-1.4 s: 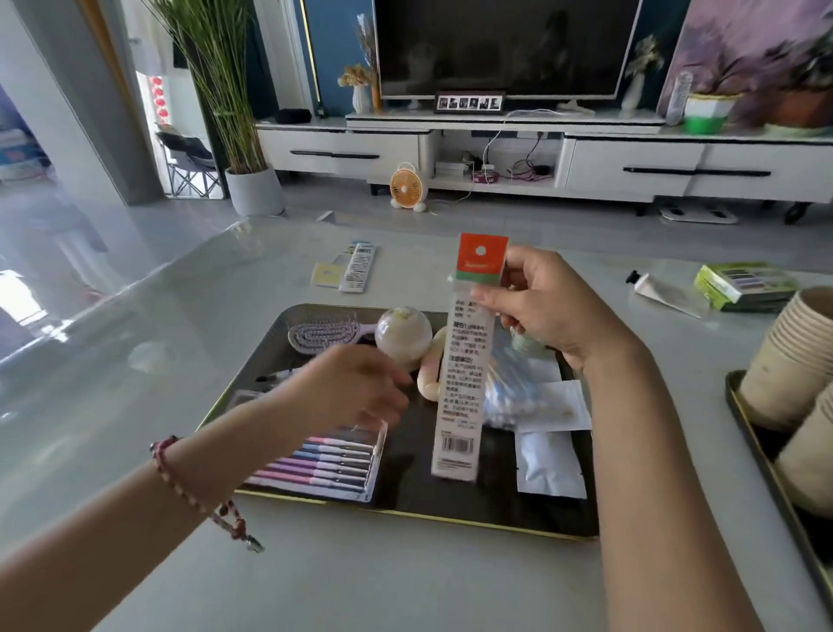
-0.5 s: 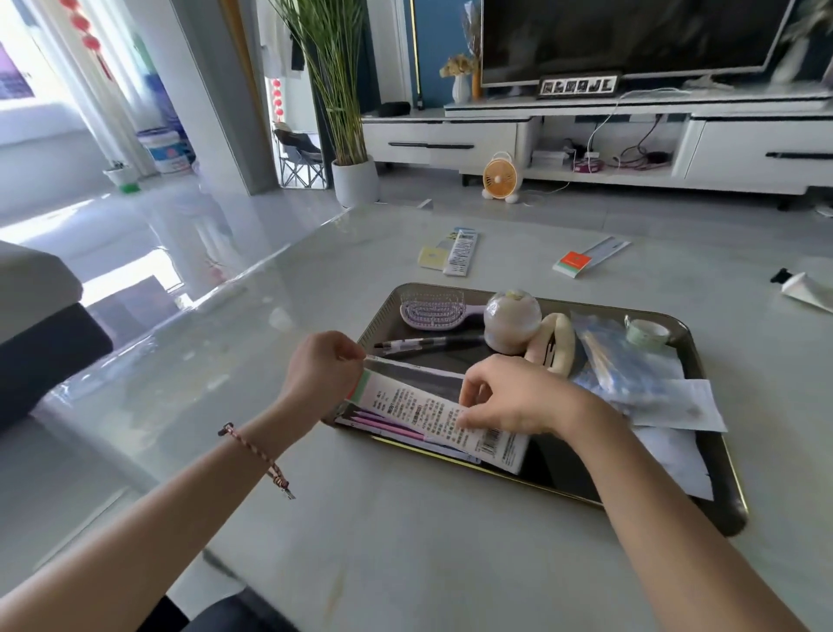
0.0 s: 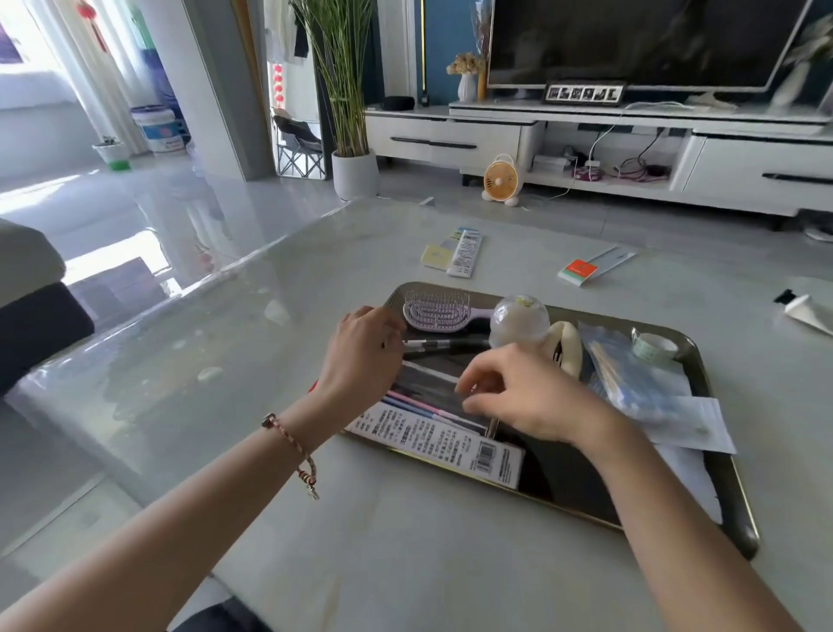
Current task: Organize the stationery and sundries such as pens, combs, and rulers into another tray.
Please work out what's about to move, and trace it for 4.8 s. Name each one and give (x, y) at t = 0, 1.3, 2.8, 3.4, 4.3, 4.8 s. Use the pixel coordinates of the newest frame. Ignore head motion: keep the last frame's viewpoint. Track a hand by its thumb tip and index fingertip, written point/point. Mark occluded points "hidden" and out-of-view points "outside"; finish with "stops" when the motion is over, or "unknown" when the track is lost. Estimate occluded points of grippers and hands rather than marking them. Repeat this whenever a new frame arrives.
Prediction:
packaged ruler with orange tab and printed back: (465, 253) (469, 250) (416, 429) (429, 448) hidden hidden
white packaged ruler with orange and green end: (597, 265) (578, 261) (418, 391) (427, 432) (414, 435) (414, 435)
packaged ruler with yellow tab and blue end: (444, 249) (444, 249) (444, 249) (444, 249) (460, 256) (452, 265)
left hand: (389, 327)/(401, 322) (474, 273)/(451, 262) (353, 349)/(371, 344) (377, 356)/(389, 359) (452, 257)/(426, 240) (400, 251)/(396, 256)
right hand: (457, 402)/(449, 393) (575, 266)/(578, 273) (433, 406)/(408, 378) (424, 418)/(420, 423) (574, 306)/(565, 287) (577, 313)/(566, 300)

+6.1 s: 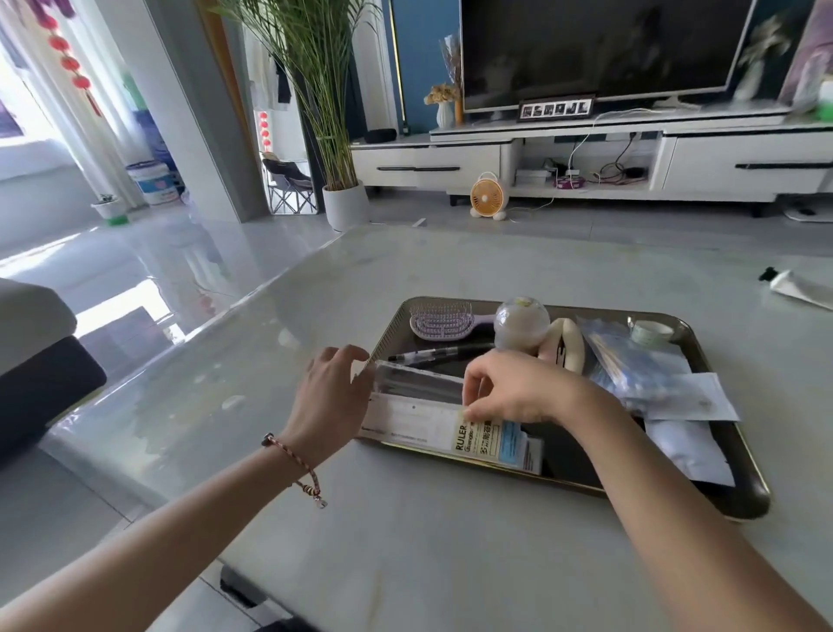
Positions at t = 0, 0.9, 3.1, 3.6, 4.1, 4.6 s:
packaged ruler with yellow tab and blue end: (440, 427) (567, 366) stops
lime green box: outside outside outside outside (712, 273) (793, 230)
lime green box: outside outside outside outside (678, 328) (728, 364)
left hand: (366, 364)/(363, 348) (457, 355)/(454, 343) (706, 287)/(720, 283) (691, 251)/(706, 239) (646, 231)/(673, 234) (705, 317)/(699, 281)
right hand: (458, 413)/(460, 406) (690, 284)/(688, 283) outside outside (736, 268)/(714, 276) outside

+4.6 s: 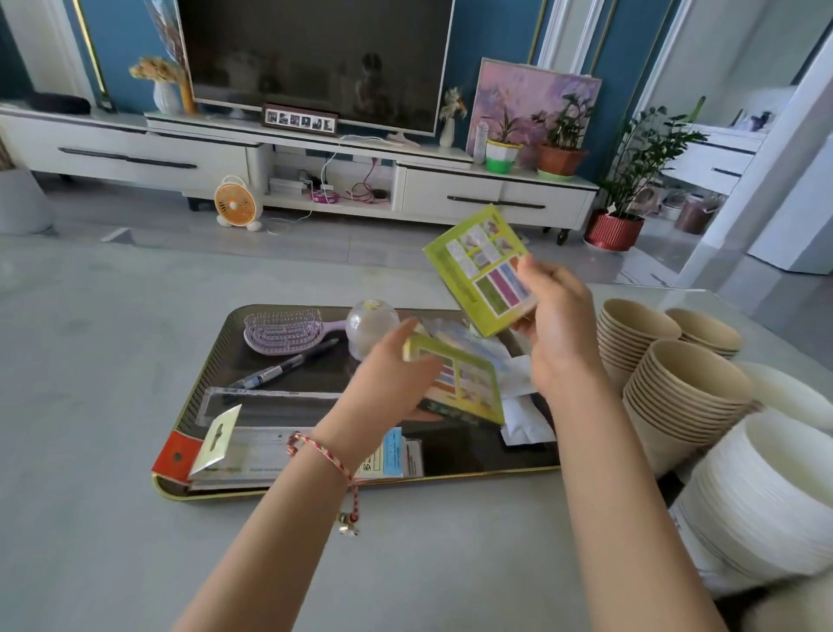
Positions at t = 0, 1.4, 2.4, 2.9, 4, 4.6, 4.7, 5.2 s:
lime green box: (483, 270) (472, 418) outside stops
lime green box: (456, 382) outside stops
white tube with black cap: (500, 310) (500, 310) (462, 271) (300, 324) outside stops
dark gold-rimmed tray of stationery and sundries: (364, 394) (364, 394) (364, 394) (364, 394) (344, 407) (128, 456) (93, 457) outside
left hand: (429, 356)/(422, 315) (484, 486)/(458, 366) (414, 454)/(411, 342) (179, 317)/(164, 299) (109, 495)/(98, 504) outside outside outside
right hand: (520, 258)/(517, 270) (464, 392)/(489, 398) (471, 272)/(477, 271) (288, 326)/(297, 307) (386, 473)/(376, 483) (212, 499)/(244, 481) (204, 492)/(216, 479) outside

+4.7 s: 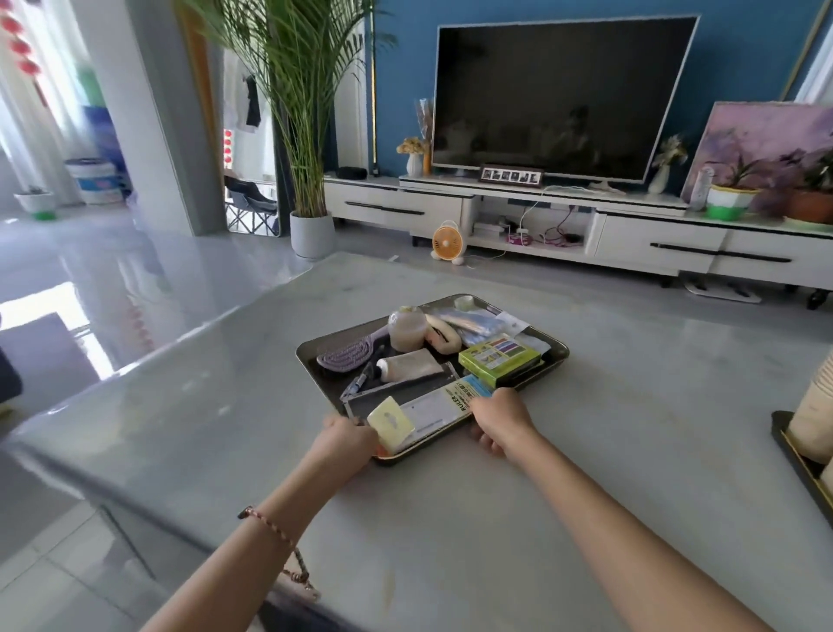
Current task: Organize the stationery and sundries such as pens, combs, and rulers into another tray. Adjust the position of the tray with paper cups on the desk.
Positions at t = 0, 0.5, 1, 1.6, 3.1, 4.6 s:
dark gold-rimmed tray of stationery and sundries: (431, 370) (302, 360) (259, 357) (251, 373) (206, 378) (186, 382)
left hand: (367, 426)/(358, 435) (222, 409)/(186, 407) (170, 394)/(122, 402) (115, 411)/(75, 395) (68, 448)/(31, 419) (325, 417)/(337, 392)
right hand: (482, 405)/(480, 405) (363, 379)/(354, 381) (322, 371)/(309, 381) (323, 378)/(317, 382) (268, 391)/(266, 398) (381, 386)/(363, 383)

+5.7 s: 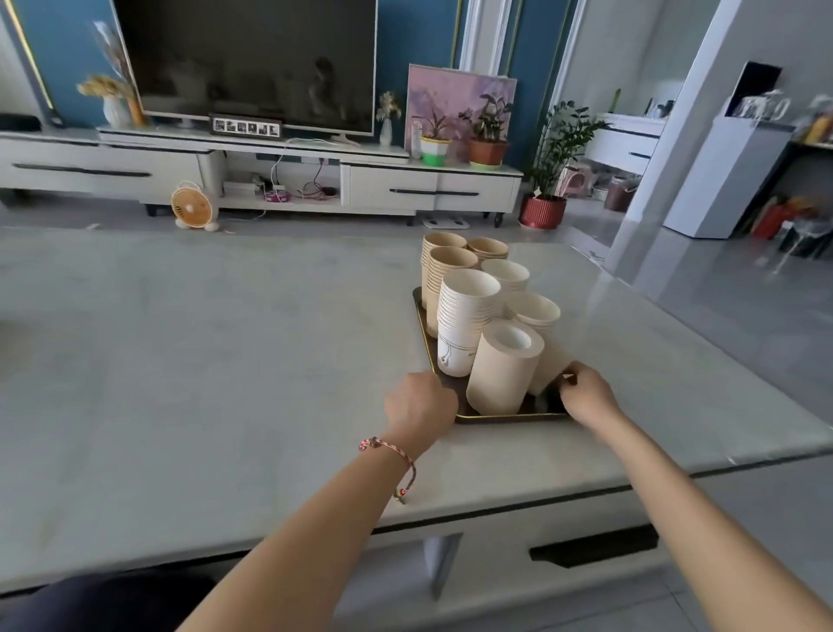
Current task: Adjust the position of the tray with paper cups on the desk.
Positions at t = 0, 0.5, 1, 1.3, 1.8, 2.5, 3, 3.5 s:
dark gold-rimmed tray of paper cups: (488, 352) (386, 350) (198, 360) (85, 377) (32, 387) outside outside outside
left hand: (436, 391)/(433, 397) (317, 380)/(312, 392) (101, 401)/(83, 426) outside outside outside outside outside
right hand: (566, 381)/(556, 373) (454, 367)/(440, 360) (268, 375)/(271, 373) (160, 399)/(172, 397) (123, 376)/(150, 358) (51, 409)/(91, 378) (32, 426)/(80, 389) (42, 425)/(77, 390)

